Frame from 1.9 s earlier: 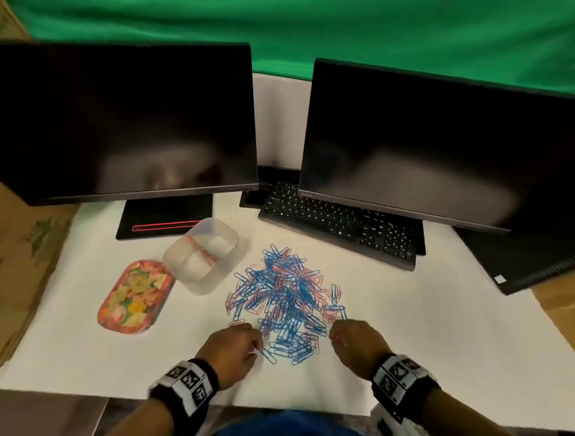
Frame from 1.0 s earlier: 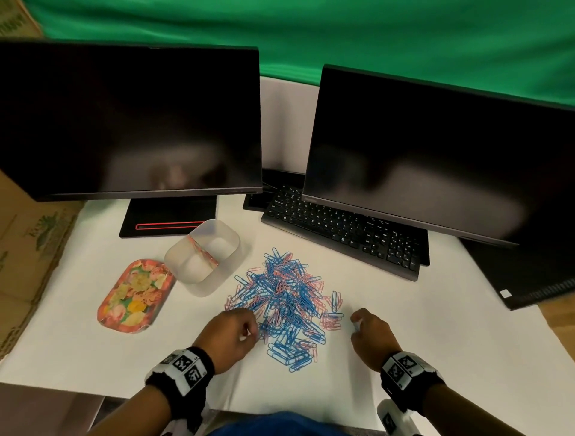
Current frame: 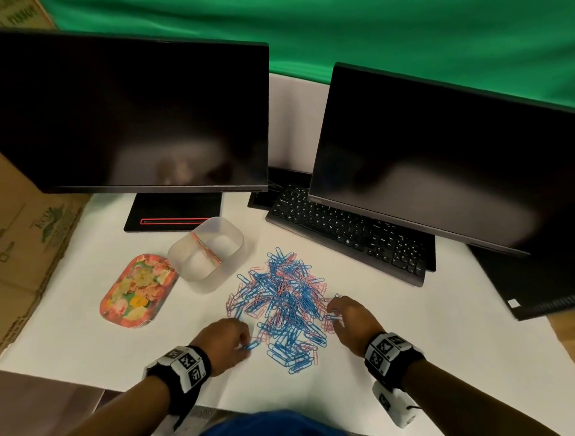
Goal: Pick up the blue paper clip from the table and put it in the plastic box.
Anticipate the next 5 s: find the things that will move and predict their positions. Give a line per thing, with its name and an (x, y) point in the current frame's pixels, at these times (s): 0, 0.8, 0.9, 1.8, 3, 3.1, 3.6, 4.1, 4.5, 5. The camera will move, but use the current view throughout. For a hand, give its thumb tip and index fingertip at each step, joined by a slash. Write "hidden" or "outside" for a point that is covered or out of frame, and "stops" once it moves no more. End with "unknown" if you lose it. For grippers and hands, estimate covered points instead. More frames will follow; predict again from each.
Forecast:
bunch of blue paper clips: (334, 316) (327, 298) (313, 292) (275, 286) (201, 269) stops
left hand: (251, 349)/(247, 344) (248, 306)/(253, 306) (240, 293)/(246, 295) (240, 290)/(237, 295) (219, 290)/(223, 290) (233, 317)/(241, 315) (249, 326)/(251, 326) (255, 322)/(269, 313) (259, 328)/(274, 318) (259, 331)/(272, 316)
right hand: (336, 318)/(327, 308) (321, 287)/(318, 293) (307, 282)/(302, 285) (262, 275)/(261, 276) (261, 272)/(256, 278) (272, 293)/(269, 298) (293, 353)/(287, 340) (301, 340)/(300, 338) (303, 330)/(302, 327) (302, 334)/(302, 335)

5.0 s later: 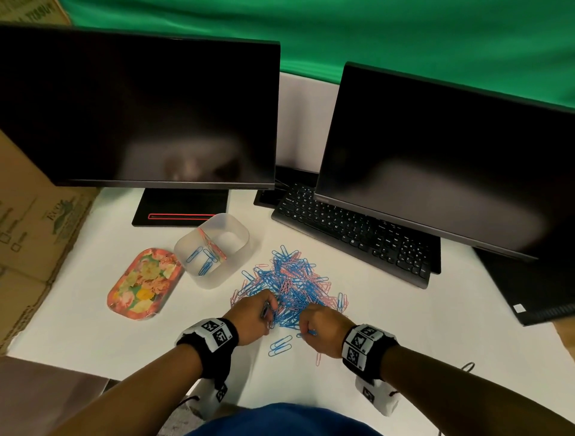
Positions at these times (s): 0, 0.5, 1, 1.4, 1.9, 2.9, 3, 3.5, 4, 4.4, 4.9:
bunch of blue paper clips: (310, 333) (312, 294) (306, 284) (255, 248) (207, 242) (202, 260) stops
left hand: (262, 328)/(275, 313) (281, 342)/(280, 330) (276, 329)/(279, 332) (220, 260)/(225, 255) (191, 246)/(196, 240) (272, 313)/(277, 315) (279, 329)/(280, 327) (278, 342)/(280, 340) (262, 304)/(268, 302) (280, 315)/(282, 314) (290, 323)/(292, 325)
right hand: (304, 332)/(304, 333) (307, 298)/(311, 298) (308, 268)/(311, 269) (251, 231)/(254, 229) (203, 226)/(198, 226) (320, 295)/(315, 299) (336, 304)/(331, 308) (332, 331)/(327, 326) (330, 331)/(328, 321) (339, 324)/(326, 317) (348, 309)/(341, 310)

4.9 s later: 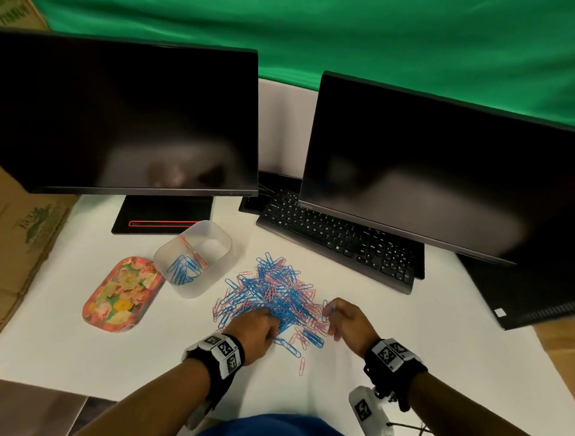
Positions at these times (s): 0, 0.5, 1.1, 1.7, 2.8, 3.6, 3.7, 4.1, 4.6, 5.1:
bunch of blue paper clips: hidden (266, 311) (229, 307) (185, 273) (182, 270) (182, 270) (182, 270) (182, 270) (182, 270) hidden
bunch of blue paper clips: hidden hidden hidden hidden hidden hidden hidden (326, 322) (326, 326) (309, 316)
left hand: (273, 332)/(275, 334) (261, 313)/(272, 309) (232, 288)/(238, 297) (183, 247)/(194, 253) (217, 308)/(219, 311) (225, 326)/(229, 321) (226, 321)/(236, 311) (234, 303)/(236, 304) (224, 309)/(235, 307) (235, 289)/(239, 287)
right hand: (332, 317)/(325, 318) (298, 345)/(304, 343) (292, 351)/(288, 343) (264, 344)/(259, 346) (273, 293)/(275, 299) (321, 337)/(318, 341) (323, 331)/(317, 331) (323, 320)/(322, 322) (325, 324)/(319, 320) (297, 323)/(297, 319)

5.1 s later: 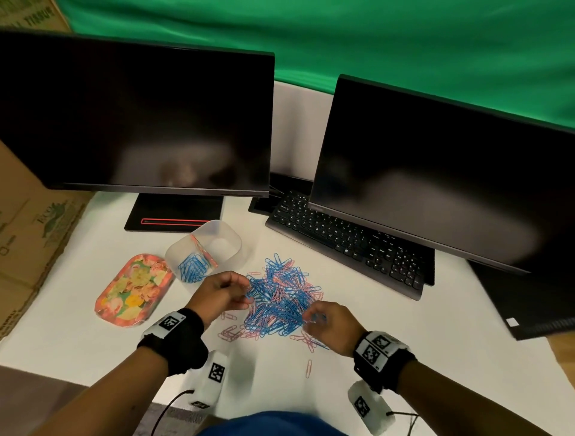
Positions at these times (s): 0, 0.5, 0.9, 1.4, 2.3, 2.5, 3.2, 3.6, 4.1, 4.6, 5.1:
bunch of blue paper clips: (317, 318) (286, 295) (293, 292) (296, 291) hidden hidden hidden hidden hidden hidden hidden
left hand: (244, 289)/(247, 287) (255, 287)/(260, 282) (264, 290)/(265, 284) (268, 298)/(271, 300) (276, 305)/(295, 277) (294, 303)/(301, 288) (268, 299)/(274, 304) (214, 247)/(221, 251) (180, 235)/(184, 235) (245, 302)/(249, 302) (254, 322)/(257, 322)
right hand: (304, 325)/(305, 322) (273, 296)/(275, 303) (276, 296)/(285, 306) (278, 297)/(284, 306) (283, 297)/(290, 303) (288, 291)/(293, 301) (328, 345)/(331, 349) (257, 288)/(260, 288) (202, 252)/(199, 251) (291, 286)/(291, 295) (284, 316)/(284, 307)

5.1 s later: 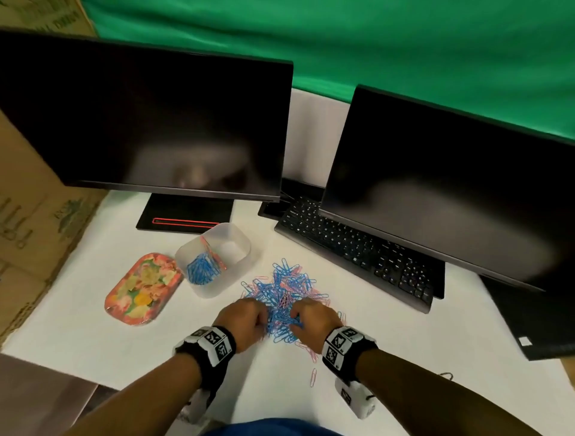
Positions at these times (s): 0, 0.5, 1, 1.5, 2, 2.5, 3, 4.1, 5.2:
bunch of blue paper clips: hidden (246, 301) (268, 292) (278, 292) (260, 293) hidden hidden (233, 286) (203, 268)
left hand: (261, 327)/(263, 327) (256, 304)/(260, 307) (267, 288)/(277, 287) (276, 284)/(287, 285) (267, 273)/(266, 285) (279, 339)/(277, 338) (272, 325)/(269, 327) (246, 296)/(244, 296) (195, 252)/(203, 251)
right hand: (291, 323)/(291, 314) (296, 314)/(298, 315) (300, 303)/(293, 296) (299, 300)/(294, 291) (302, 292)/(305, 305) (300, 333)/(296, 335) (303, 330)/(299, 329) (290, 283)/(288, 288) (228, 240)/(225, 241)

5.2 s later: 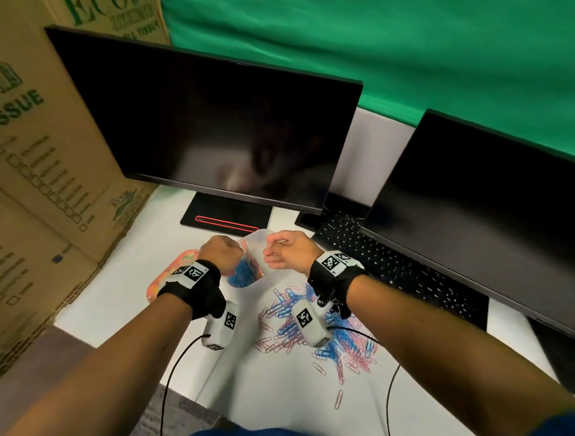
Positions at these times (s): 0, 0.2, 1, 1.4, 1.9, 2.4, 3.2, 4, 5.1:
left hand: (236, 255)/(243, 255) (261, 262)/(267, 262) (272, 306)/(272, 306) (274, 307)/(284, 303) (277, 309)/(285, 294) (286, 312)/(290, 312) (292, 303)/(290, 305) (238, 266)/(229, 270) (292, 285)/(299, 278)
right hand: (271, 248)/(268, 249) (302, 267)/(297, 268) (376, 331)/(381, 338) (369, 338)/(368, 340) (365, 334)/(365, 327) (351, 335)/(350, 333) (350, 327)/(348, 330) (255, 255)/(251, 258) (354, 301)/(345, 290)

